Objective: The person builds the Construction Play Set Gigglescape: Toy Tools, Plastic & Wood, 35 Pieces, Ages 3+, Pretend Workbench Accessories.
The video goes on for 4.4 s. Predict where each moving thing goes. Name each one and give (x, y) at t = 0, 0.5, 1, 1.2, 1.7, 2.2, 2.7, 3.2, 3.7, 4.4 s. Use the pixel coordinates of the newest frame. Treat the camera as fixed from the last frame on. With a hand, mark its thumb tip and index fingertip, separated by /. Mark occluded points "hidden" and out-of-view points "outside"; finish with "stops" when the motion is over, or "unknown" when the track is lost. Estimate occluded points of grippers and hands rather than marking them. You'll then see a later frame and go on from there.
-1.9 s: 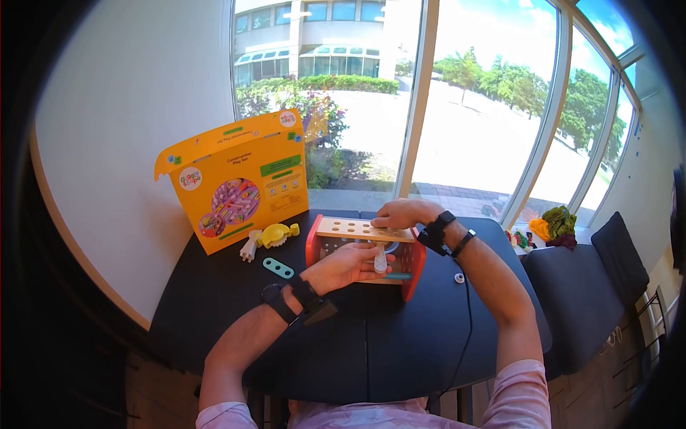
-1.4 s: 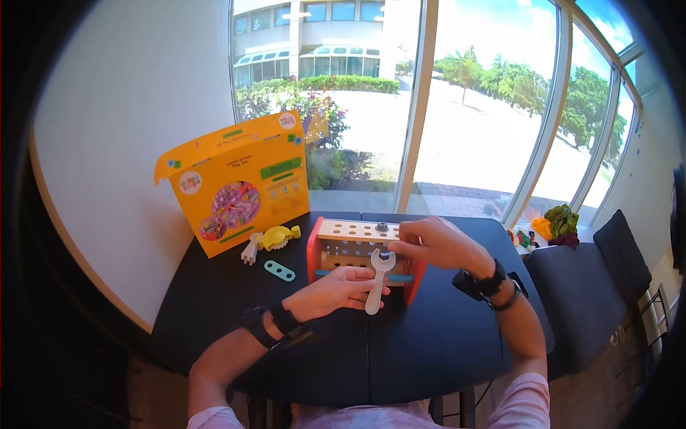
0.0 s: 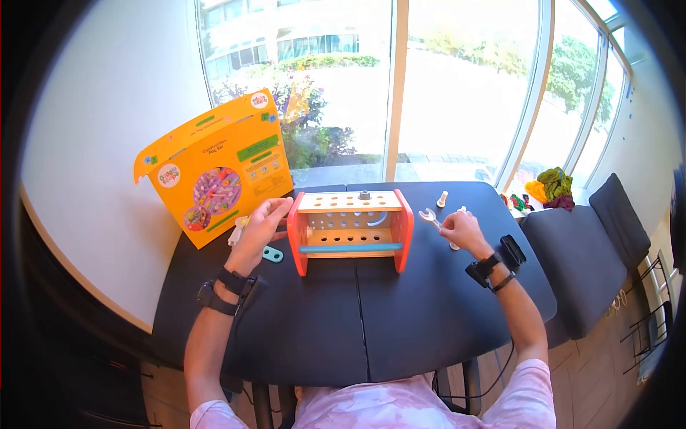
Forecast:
wooden toy workbench with red ends: (350, 228) (351, 228) (354, 214) stops
left hand: (288, 200)/(292, 204) (295, 206)/(304, 215) (307, 245)/(301, 222) (307, 247)/(298, 230) (307, 250)/(299, 222) (261, 233)/(250, 206) (247, 235)/(235, 211) (250, 236)/(238, 211) (247, 236)/(236, 213) (257, 233)/(251, 213)
right hand: (441, 232)/(445, 230) (406, 200)/(397, 227) (402, 227)/(400, 205) (400, 235)/(399, 208) (406, 239)/(402, 205) (463, 219)/(458, 204) (462, 222)/(456, 209) (452, 211)/(448, 197) (442, 198)/(448, 191) (443, 222)/(448, 213)

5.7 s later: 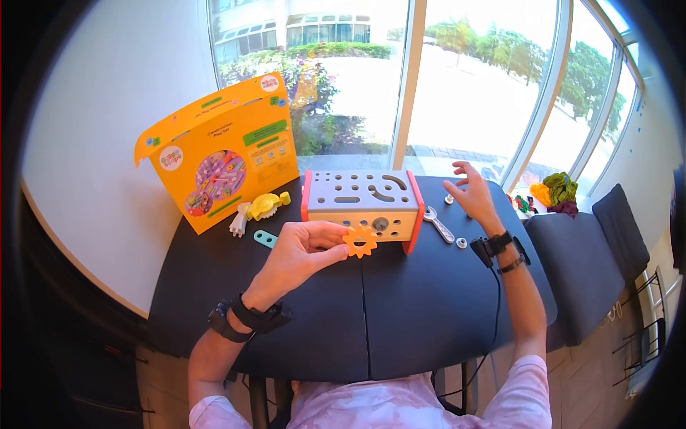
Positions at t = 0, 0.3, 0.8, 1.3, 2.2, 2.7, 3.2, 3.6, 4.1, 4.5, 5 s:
orange toy gear: (360, 240) (354, 237) (351, 252) (362, 267) (341, 231) (344, 230) (345, 224) stops
white toy bolt: (449, 198) (449, 198) (447, 200) (459, 184) (403, 234) (370, 247) (349, 238) (347, 235) stops
left hand: (346, 250)/(350, 233) (337, 249)/(339, 236) (330, 279)/(339, 271) (339, 288)/(341, 293) (327, 235)/(327, 224) (331, 234)/(330, 224) (334, 229)/(331, 223) (337, 231)/(330, 227) (345, 242)/(333, 192) (348, 239)/(332, 194) (348, 236)/(333, 195)
right hand: (445, 184)/(455, 167) (447, 187)/(463, 167) (447, 201)/(448, 193) (449, 190)/(454, 182) (416, 241)/(402, 228) (384, 244)/(383, 246) (359, 232)/(360, 242) (355, 229)/(355, 240) (355, 228)/(355, 238) (376, 216)/(385, 221) (401, 200)/(404, 190)

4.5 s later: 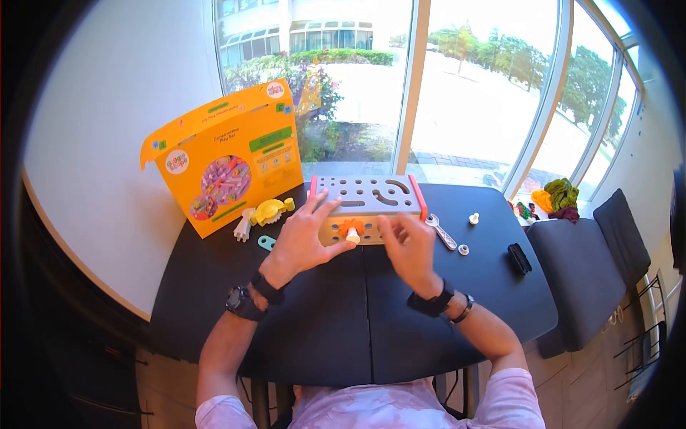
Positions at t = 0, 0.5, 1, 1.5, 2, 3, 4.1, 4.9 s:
white toy bolt: (474, 219) (474, 219) (474, 219) (474, 219) (474, 219) (473, 219) (409, 198) (411, 200)
left hand: (352, 245)/(337, 200) (352, 242)/(338, 202) (351, 245)/(337, 200) (347, 251)/(337, 202) (336, 248)/(339, 202) (327, 250)/(338, 205) stops
right hand: (380, 222)/(388, 227) (405, 207)/(407, 197) (402, 215)/(401, 198) (388, 244)/(391, 242) (466, 208)/(465, 205) (479, 222)/(473, 218) (410, 201)/(406, 192) (405, 204)/(415, 203)

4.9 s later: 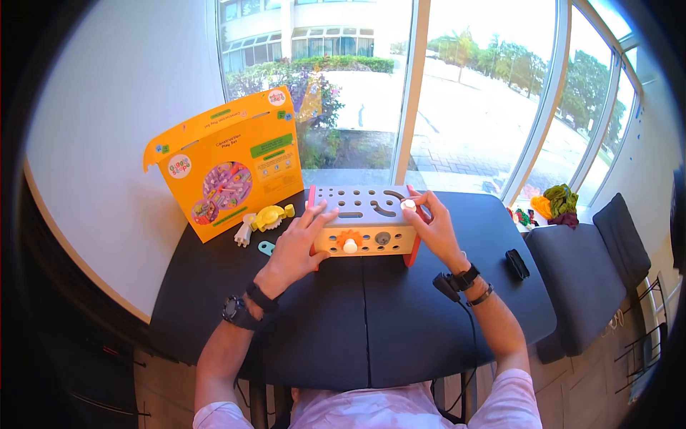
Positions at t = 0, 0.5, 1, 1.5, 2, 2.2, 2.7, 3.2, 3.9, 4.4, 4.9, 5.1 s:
yellow toy circular saw: (267, 219) (267, 219) (267, 219) (267, 219) (267, 219) (267, 219) (267, 219) (267, 218) (280, 181) (325, 169) stops
left hand: (326, 258)/(335, 212) (327, 257)/(335, 212) (326, 258)/(336, 213) (326, 257)/(336, 212) (327, 257)/(336, 213) (326, 257)/(336, 213) (325, 260)/(334, 208) (253, 233)/(246, 218) (268, 207)/(263, 212) (321, 183)/(323, 174) (319, 187)/(321, 174) (321, 189)/(323, 177)
right hand: (403, 211)/(413, 210) (402, 215)/(405, 198) (411, 219)/(416, 214) (413, 216)/(409, 201) (408, 216)/(411, 208) (408, 216)/(412, 209) (403, 228)/(410, 196) (403, 235)/(411, 198) (405, 235)/(410, 198) unknown

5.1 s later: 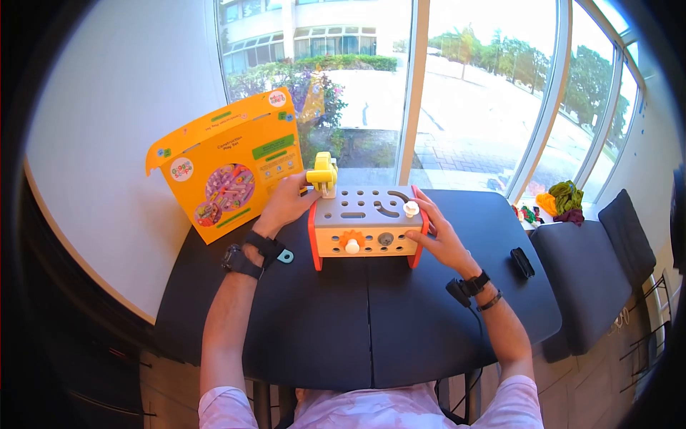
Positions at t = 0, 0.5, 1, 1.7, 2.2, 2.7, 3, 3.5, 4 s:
yellow toy circular saw: (324, 174) (324, 174) (325, 175) (340, 182) (343, 186) (346, 188) (347, 186) (347, 183) (345, 201)
left hand: (322, 190)/(324, 177) (324, 192)/(322, 180) (323, 194)/(321, 183) (333, 206)/(322, 196) (332, 209)/(319, 199) (335, 212)/(321, 202) (335, 211)/(321, 202) (330, 212)/(320, 195) (286, 220)/(286, 203)

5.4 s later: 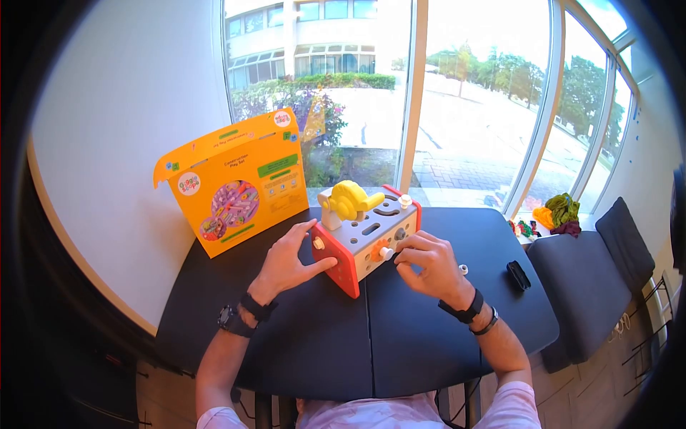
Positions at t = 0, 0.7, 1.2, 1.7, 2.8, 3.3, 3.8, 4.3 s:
teal three-hole strip: hidden hidden hidden (282, 267) (352, 239) (353, 237) (354, 236) (358, 233)
left hand: (334, 262)/(314, 221) (336, 264)/(314, 222) (330, 263)/(313, 219) (270, 273)/(278, 258) (341, 252)/(340, 235) (345, 258)/(342, 232) (347, 256)/(341, 228) (342, 250)/(332, 223)
right hand: (401, 261)/(402, 262) (402, 248)/(380, 218) (400, 249)/(378, 215) (406, 247)/(384, 215) (378, 243)/(375, 235) (380, 241)/(379, 235) (380, 239)/(379, 233) (413, 224)/(411, 210)

